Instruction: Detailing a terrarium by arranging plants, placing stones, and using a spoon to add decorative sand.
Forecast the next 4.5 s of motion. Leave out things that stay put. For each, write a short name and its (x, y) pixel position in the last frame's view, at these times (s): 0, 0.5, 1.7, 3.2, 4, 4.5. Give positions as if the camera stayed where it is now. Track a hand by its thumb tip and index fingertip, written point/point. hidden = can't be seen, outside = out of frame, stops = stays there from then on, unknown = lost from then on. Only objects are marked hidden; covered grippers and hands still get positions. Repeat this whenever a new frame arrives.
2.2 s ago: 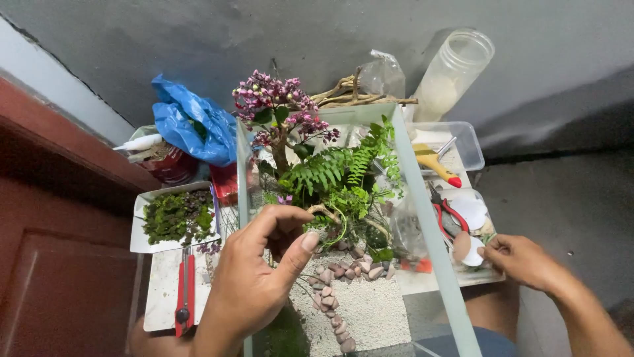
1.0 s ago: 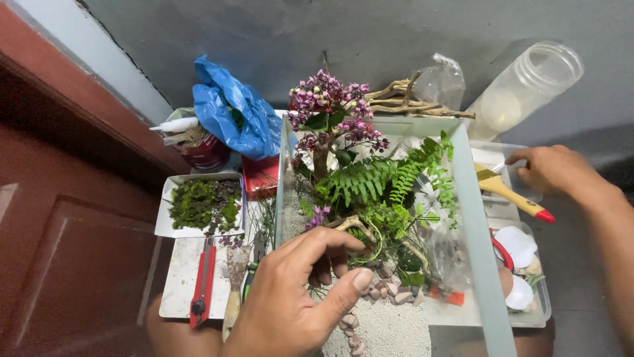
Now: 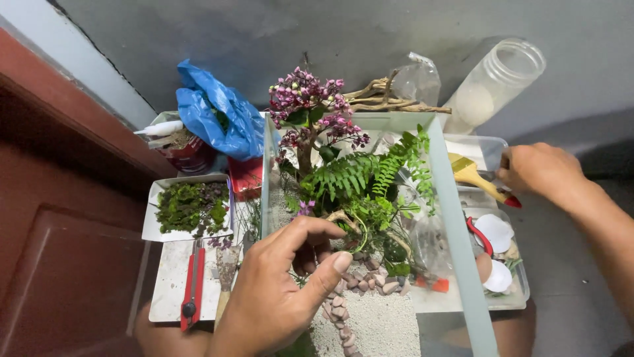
metal spoon: hidden hidden (467, 171) (390, 324) (386, 318) (396, 308)
yellow paintbrush with red tip: (477, 179) (469, 158) (495, 180) stops
right hand: (499, 175)/(509, 174) (483, 171)/(494, 174) (491, 165)/(483, 174) (384, 269)/(385, 276) (371, 290)/(380, 296) (378, 282)/(395, 288)

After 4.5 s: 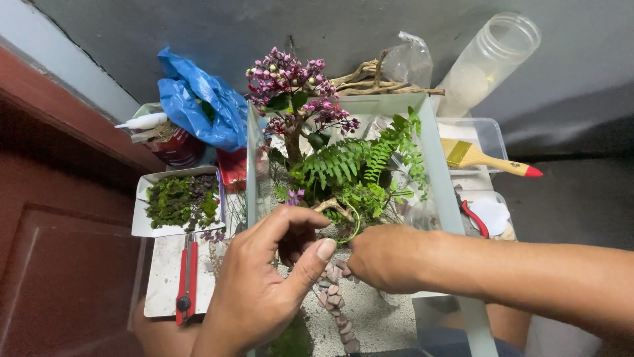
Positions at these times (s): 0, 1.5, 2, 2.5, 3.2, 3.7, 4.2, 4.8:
metal spoon: (387, 297) hidden hidden hidden hidden hidden (386, 323) hidden
right hand: (370, 272)/(387, 278) (374, 270)/(386, 282) (372, 281)/(377, 292) (376, 283)/(388, 295) (379, 273)/(390, 285) (370, 292)/(378, 300) (368, 289)/(365, 283) (379, 274)/(391, 285)

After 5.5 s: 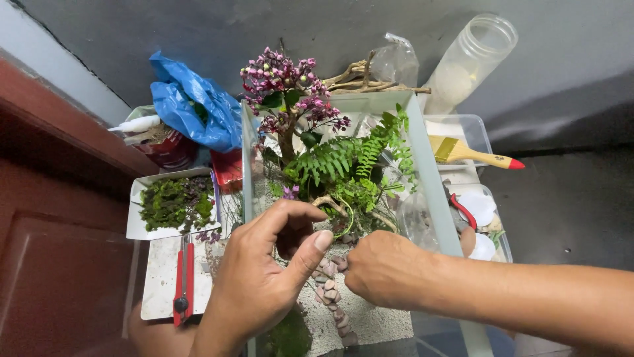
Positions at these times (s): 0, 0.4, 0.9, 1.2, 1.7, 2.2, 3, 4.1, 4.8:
metal spoon: hidden hidden hidden hidden (405, 241) (441, 140) hidden hidden hidden
open white and pink clam shell: (475, 245) (475, 245) (475, 245) (475, 245) (475, 245) (475, 245) (479, 246) (517, 262) (369, 299)
right hand: (362, 275)/(378, 282) (364, 267)/(374, 277) (357, 262)/(381, 272) (370, 270)/(388, 283) (460, 225)/(433, 216) (465, 135)/(450, 138) (495, 246)/(474, 227) (566, 257)/(544, 245) (396, 304)/(413, 308)

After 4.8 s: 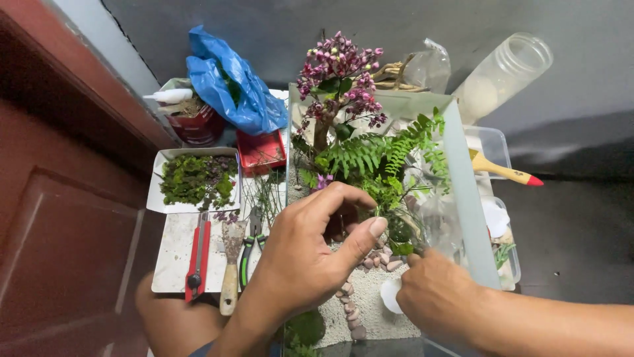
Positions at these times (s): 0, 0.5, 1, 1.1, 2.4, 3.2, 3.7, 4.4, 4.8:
open white and pink clam shell: (394, 294) (396, 284) (400, 291) (397, 294) hidden hidden (400, 300) (410, 284) (410, 284)
left hand: (380, 224)/(371, 213) (381, 224)/(374, 211) (382, 224)/(374, 212) (381, 223)/(375, 212) (382, 223)/(379, 208) (385, 224)/(382, 209) (384, 224)/(381, 209) (369, 220)/(363, 210) (359, 220)/(356, 205)
right hand: (411, 303)/(428, 308) (414, 308)/(433, 303) (403, 264)/(416, 276) (398, 270)/(408, 275) (404, 275)/(411, 272) (405, 274)/(414, 276) (395, 270)/(404, 272) (523, 241)/(519, 237) (505, 246)/(500, 242)

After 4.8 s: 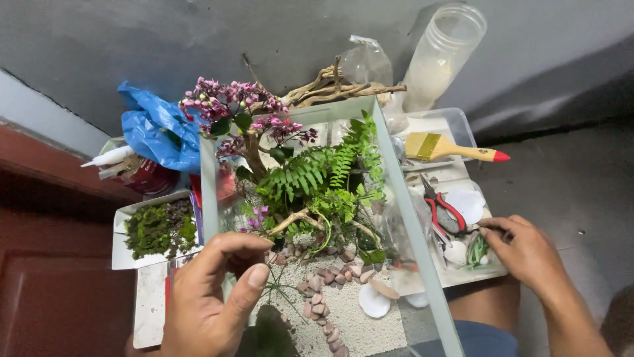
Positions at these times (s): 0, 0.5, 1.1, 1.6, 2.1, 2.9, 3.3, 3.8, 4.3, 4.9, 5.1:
small beige conch shell: (474, 230) (474, 230) (472, 230) (473, 230) (473, 227) (481, 219) (483, 219) (487, 219) (489, 215) (479, 219) (388, 258)
right hand: (484, 232)/(481, 228) (480, 230)/(474, 224) (473, 237)/(476, 228) (471, 233)/(476, 230) (473, 229)/(480, 227) (481, 228)/(489, 221) (484, 223)/(493, 218) (496, 222)/(495, 216) (493, 217)/(493, 206) (495, 219)/(486, 202) (389, 274)/(384, 257)

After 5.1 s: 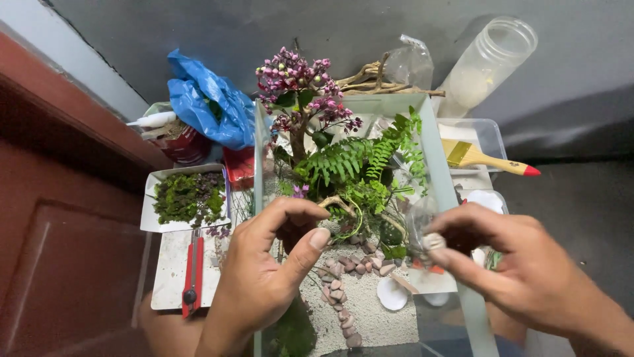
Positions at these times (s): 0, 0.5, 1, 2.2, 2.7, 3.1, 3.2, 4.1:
right hand: (434, 257)/(428, 243) (356, 288)/(358, 272) (349, 293)/(358, 280) (352, 316)/(356, 309) (344, 304)/(351, 306) (355, 294)/(362, 293) (346, 293)/(361, 295) (357, 307)/(367, 302)

